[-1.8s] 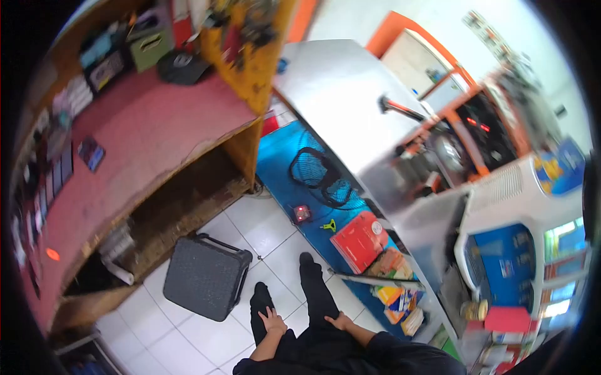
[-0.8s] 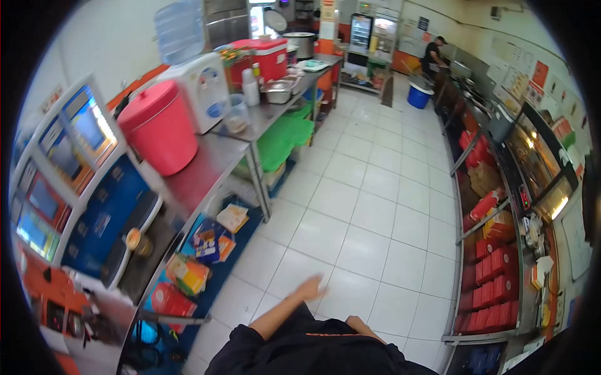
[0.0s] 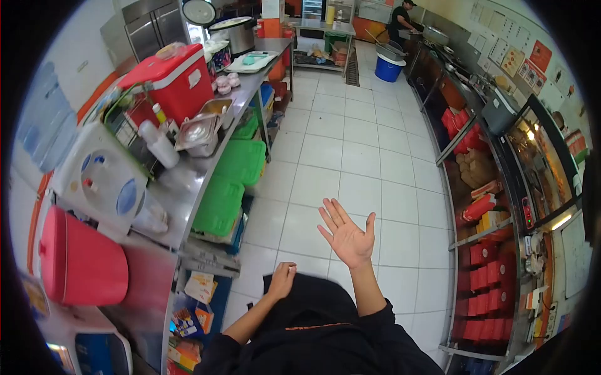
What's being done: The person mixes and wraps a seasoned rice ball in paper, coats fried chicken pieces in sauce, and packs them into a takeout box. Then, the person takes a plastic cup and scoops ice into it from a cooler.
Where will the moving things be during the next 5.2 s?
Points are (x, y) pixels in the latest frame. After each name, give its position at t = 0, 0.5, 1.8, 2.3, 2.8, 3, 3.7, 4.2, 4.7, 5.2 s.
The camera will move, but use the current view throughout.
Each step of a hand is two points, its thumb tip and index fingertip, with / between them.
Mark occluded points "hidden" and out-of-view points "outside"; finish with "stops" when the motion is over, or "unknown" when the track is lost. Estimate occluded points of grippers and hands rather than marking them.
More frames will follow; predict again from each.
steel pan of seasoned rice: (217, 112) (217, 112) (217, 112) (217, 112) (215, 110) (214, 108) (252, 53) (267, 36) (263, 39) (262, 39)
teal rice scoop: (252, 59) (252, 59) (252, 59) (252, 59) (252, 59) (252, 59) (248, 61) (281, 31) (229, 20) (232, 30)
left hand: (294, 269)/(294, 266) (299, 227)/(295, 225) (259, 72)/(264, 74) (259, 85)/(263, 86) (228, 105)/(227, 112) (227, 105)/(228, 108) (252, 55)/(251, 57) (263, 37)/(264, 39) (263, 41)/(259, 45) (269, 37)/(270, 41)
right hand: (375, 213)/(333, 203) (328, 221)/(328, 219) (274, 70)/(269, 66) (276, 78)/(276, 75) (260, 92)/(262, 100) (282, 110)/(282, 113) (254, 50)/(254, 48) (282, 30)/(282, 32) (234, 15)/(234, 15) (235, 22)/(235, 22)

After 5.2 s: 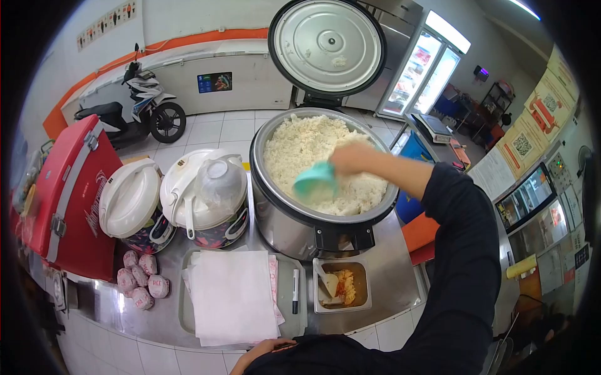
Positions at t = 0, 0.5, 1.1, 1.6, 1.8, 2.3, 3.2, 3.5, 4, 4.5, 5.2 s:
teal rice scoop: (317, 182) (311, 127) (323, 182) (307, 159) (304, 182) (329, 157) (312, 183) (322, 190) (397, 167) (371, 279) (367, 57)
large steel rice cooker lid: (327, 45) (327, 45) (327, 45) (327, 45) (327, 45) (327, 45) (327, 45) (327, 45) (327, 45) (315, 65) (330, 43)
left hand: (289, 345)/(294, 340) (282, 355)/(286, 344) (285, 348)/(286, 338) (285, 348)/(284, 337) (288, 349)/(285, 338) (288, 350)/(286, 341) (261, 351)/(262, 342) (259, 347)/(261, 338) (190, 172)/(199, 171) (261, 43)/(269, 56) (249, 39)/(274, 51)
right hand: (339, 172)/(345, 168) (332, 127)/(333, 124) (344, 188)/(349, 183) (324, 157)/(331, 152) (322, 182)/(330, 174) (348, 174)/(356, 181) (331, 187)/(343, 182) (340, 193)/(350, 187) (399, 190)/(400, 203) (380, 293)/(388, 274) (382, 77)/(387, 52)

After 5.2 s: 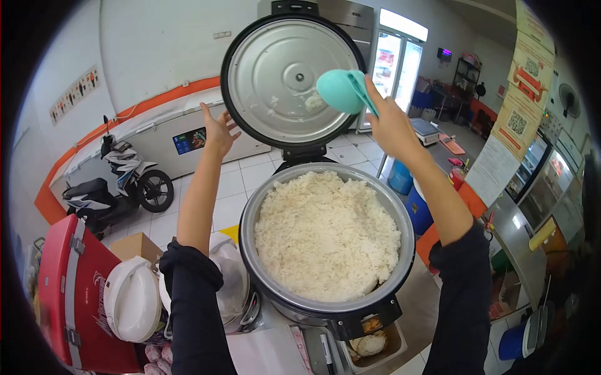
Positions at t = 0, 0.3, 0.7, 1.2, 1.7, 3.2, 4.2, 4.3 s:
white rice paddle: (358, 337) (358, 337) (358, 337) (358, 337) (358, 337) (373, 333) (385, 339) (376, 337)
teal rice scoop: (344, 91) (310, 89) (344, 132) (364, 87) (395, 326) (272, 363) stops
large steel rice cooker lid: (295, 81) (289, 86) (293, 81) (319, 92) (339, 190) (327, 223) stops
left hand: (200, 105)/(234, 108) (207, 95)/(225, 108) (210, 100)/(237, 106) (209, 91)/(217, 62) (255, 243)/(250, 202) (352, 357)/(348, 354) (371, 370)/(368, 369) (372, 369)/(370, 368)
right hand: (371, 116)/(369, 80) (335, 101)/(325, 71) (370, 148)/(362, 114) (432, 138)/(405, 82) (455, 367)/(461, 343) (393, 331)/(389, 323) (390, 343)/(392, 343) (384, 353)/(386, 351)

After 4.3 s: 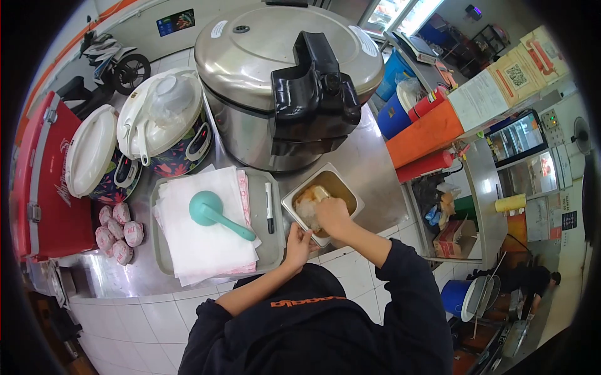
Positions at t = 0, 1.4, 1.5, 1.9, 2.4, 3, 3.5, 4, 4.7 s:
white rice paddle: (322, 196) (326, 206) (329, 216) (326, 208) (326, 204) (326, 220) (319, 221) (316, 216) (324, 208)
left hand: (311, 230)/(309, 228) (312, 236)/(309, 233) (315, 237)/(311, 234) (312, 236)/(310, 233) (312, 236)/(309, 234) (314, 239)/(311, 236) (312, 240)/(310, 236) (311, 236)/(308, 233) (302, 224)/(279, 201)
right hand: (327, 213)/(330, 213) (334, 230)/(338, 231) (342, 214)/(345, 214) (335, 214)/(339, 215) (328, 226)/(332, 225) (335, 223)/(339, 224) (332, 225)/(336, 225) (324, 231)/(330, 229) (338, 211)/(345, 211)

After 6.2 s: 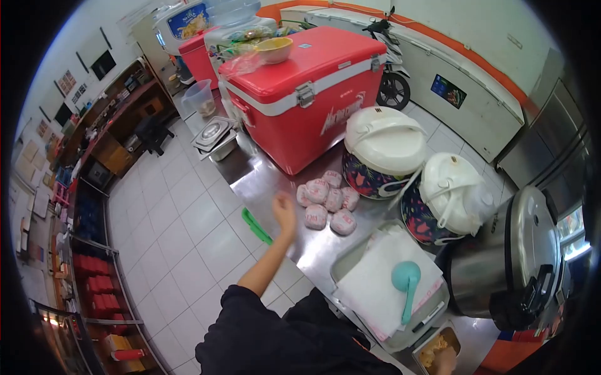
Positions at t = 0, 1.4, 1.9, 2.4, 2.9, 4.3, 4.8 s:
small plastic-lined bowl: (273, 50) (298, 49) (412, 322) (420, 358) (410, 358) (423, 352) (427, 352)
left hand: (287, 197)/(287, 196) (258, 52)/(289, 36) (420, 308)/(432, 316) (428, 343)/(435, 357) (426, 348)/(428, 357) (429, 334)/(437, 344) (432, 335)/(443, 346)
right hand: (440, 350)/(448, 353) (453, 368)/(452, 371) (453, 366)/(449, 367) (465, 367)/(461, 369) (462, 366)/(460, 368) (454, 371)/(453, 369) (448, 371)/(445, 373)

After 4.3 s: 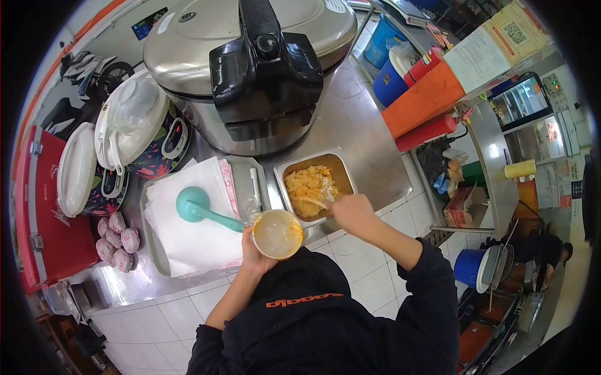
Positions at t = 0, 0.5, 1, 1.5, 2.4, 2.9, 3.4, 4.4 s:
white rice paddle: (314, 203) (310, 207) (324, 194) (317, 200) (326, 193) (314, 195) (326, 185) (330, 180)
small plastic-lined bowl: (277, 234) (281, 231) (283, 239) (288, 226) (309, 189) (278, 222) (279, 223) (309, 186)
left hand: (250, 223)/(277, 215) (254, 219)/(284, 209) (260, 220)/(295, 216) (269, 211)/(297, 208) (290, 185)/(295, 179) (254, 214)/(281, 205) (254, 216)/(281, 206) (312, 183)/(295, 172)
right hand: (337, 207)/(337, 204) (326, 220)/(329, 221) (337, 194)/(341, 198) (328, 199)/(333, 196) (353, 216)/(354, 214) (330, 207)/(334, 208) (336, 184)/(336, 184) (341, 198)/(350, 196)

